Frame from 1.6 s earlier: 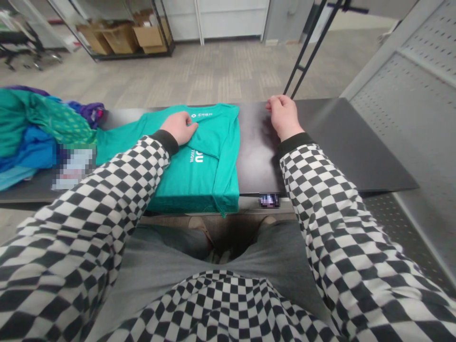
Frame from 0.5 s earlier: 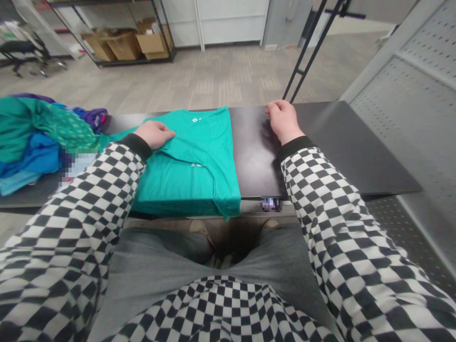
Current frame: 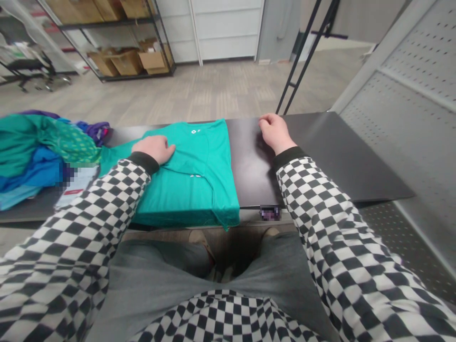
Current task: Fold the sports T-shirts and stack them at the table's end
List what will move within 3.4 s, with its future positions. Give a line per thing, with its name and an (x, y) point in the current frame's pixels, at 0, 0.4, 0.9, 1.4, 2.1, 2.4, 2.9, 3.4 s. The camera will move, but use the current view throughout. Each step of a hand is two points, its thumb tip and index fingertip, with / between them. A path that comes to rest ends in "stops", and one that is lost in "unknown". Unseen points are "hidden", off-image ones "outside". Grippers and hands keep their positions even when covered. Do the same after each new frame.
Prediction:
teal Suzhou Marathon T-shirt: (185, 174) (183, 180) (174, 161) (175, 177) (172, 181) stops
left hand: (176, 149)/(168, 151) (214, 157)/(209, 141) (214, 175)/(217, 167) (224, 216)/(219, 215) (223, 217)/(217, 226) (214, 215)/(207, 219) (218, 224)/(208, 223) (209, 220)/(204, 222)
right hand: (259, 119)/(258, 122) (214, 133)/(211, 124) (214, 130)/(216, 121) (209, 161)/(209, 152) (209, 161)/(211, 152) (207, 160)/(208, 151) (209, 159)/(206, 147) (210, 158)/(206, 147)

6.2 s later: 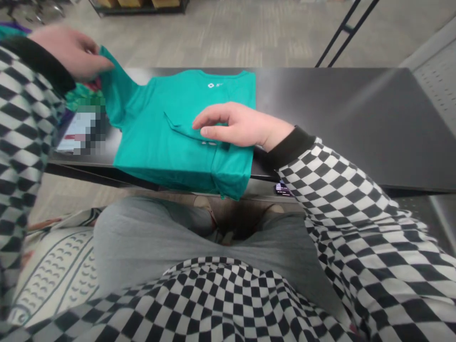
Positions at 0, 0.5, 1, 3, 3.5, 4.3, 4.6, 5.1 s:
right hand: (201, 142)/(194, 138) (263, 31)/(254, 48) (247, 58)/(249, 71) (238, 113)/(232, 103) (233, 114)/(222, 113) (231, 114)/(228, 110) (232, 114)/(230, 109) (229, 111)/(230, 110)

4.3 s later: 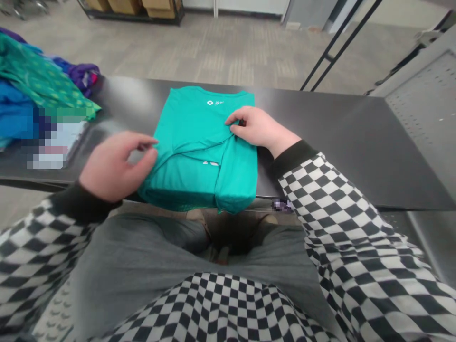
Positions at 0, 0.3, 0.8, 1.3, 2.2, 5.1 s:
left hand: (156, 152)/(157, 144) (144, 197)/(136, 195) (135, 196)/(126, 200) (149, 195)/(138, 200) (171, 193)/(165, 197) (173, 208)/(171, 202)
right hand: (229, 130)/(225, 126) (230, 130)/(228, 125) (227, 128)/(228, 126) (223, 126)/(230, 127) (231, 126)/(228, 125) (256, 138)/(254, 133)

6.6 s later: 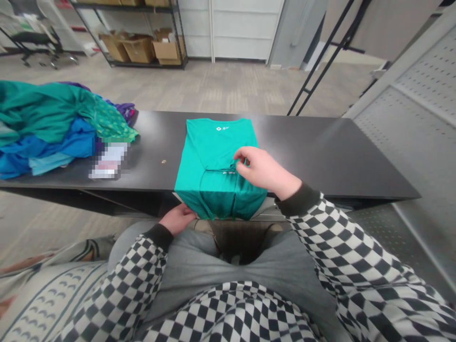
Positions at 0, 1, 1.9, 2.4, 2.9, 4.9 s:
teal Suzhou Marathon T-shirt: (219, 169) (218, 169) (217, 168) (217, 169) (218, 172) (221, 186)
right hand: (239, 164)/(233, 164) (224, 164)/(223, 157) (211, 175)/(215, 172) (214, 181)/(214, 184) (223, 159)/(203, 147) (240, 231)/(243, 235)

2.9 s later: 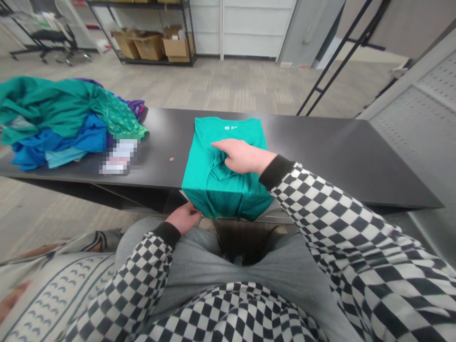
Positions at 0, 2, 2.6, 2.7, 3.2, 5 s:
teal Suzhou Marathon T-shirt: (225, 171) (228, 185) (228, 200) (230, 198) (227, 197) (222, 156)
left hand: (202, 214)/(202, 211) (212, 223)/(211, 219) (189, 252)/(193, 259) (194, 266)/(190, 278) (194, 274)/(192, 278) (158, 113)/(184, 99)
right hand: (230, 158)/(211, 146) (246, 232)/(248, 236) (275, 255)/(265, 229) (274, 268)/(265, 234) (268, 284)/(268, 238) (292, 116)/(268, 131)

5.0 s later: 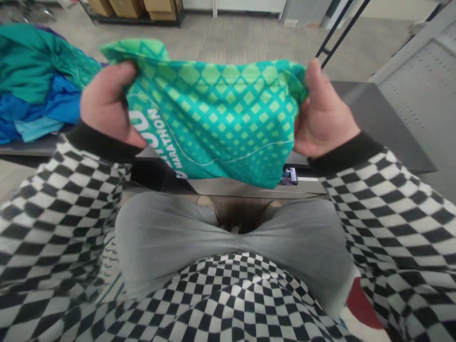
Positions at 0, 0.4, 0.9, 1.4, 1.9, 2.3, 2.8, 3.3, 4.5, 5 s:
teal Suzhou Marathon T-shirt: (214, 119) (223, 132) (223, 131) (227, 137) (226, 135) (224, 134) (224, 121) (226, 131) (230, 119) (245, 91)
left hand: (134, 63)/(165, 47) (187, 96)/(201, 98) (186, 100)/(198, 93) (190, 104)/(196, 98) (191, 81)/(198, 75) (187, 83)/(190, 80) (189, 155)/(194, 140) (180, 168)/(190, 162) (199, 78)/(197, 81) (188, 43)/(183, 53)
right hand: (294, 55)/(264, 79) (253, 98)/(251, 98) (258, 97)/(259, 101) (263, 103)/(261, 101) (262, 82)/(260, 78) (264, 85)/(266, 78) (275, 143)/(269, 131) (273, 167)/(261, 164) (270, 84)/(272, 89) (342, 40)/(336, 57)

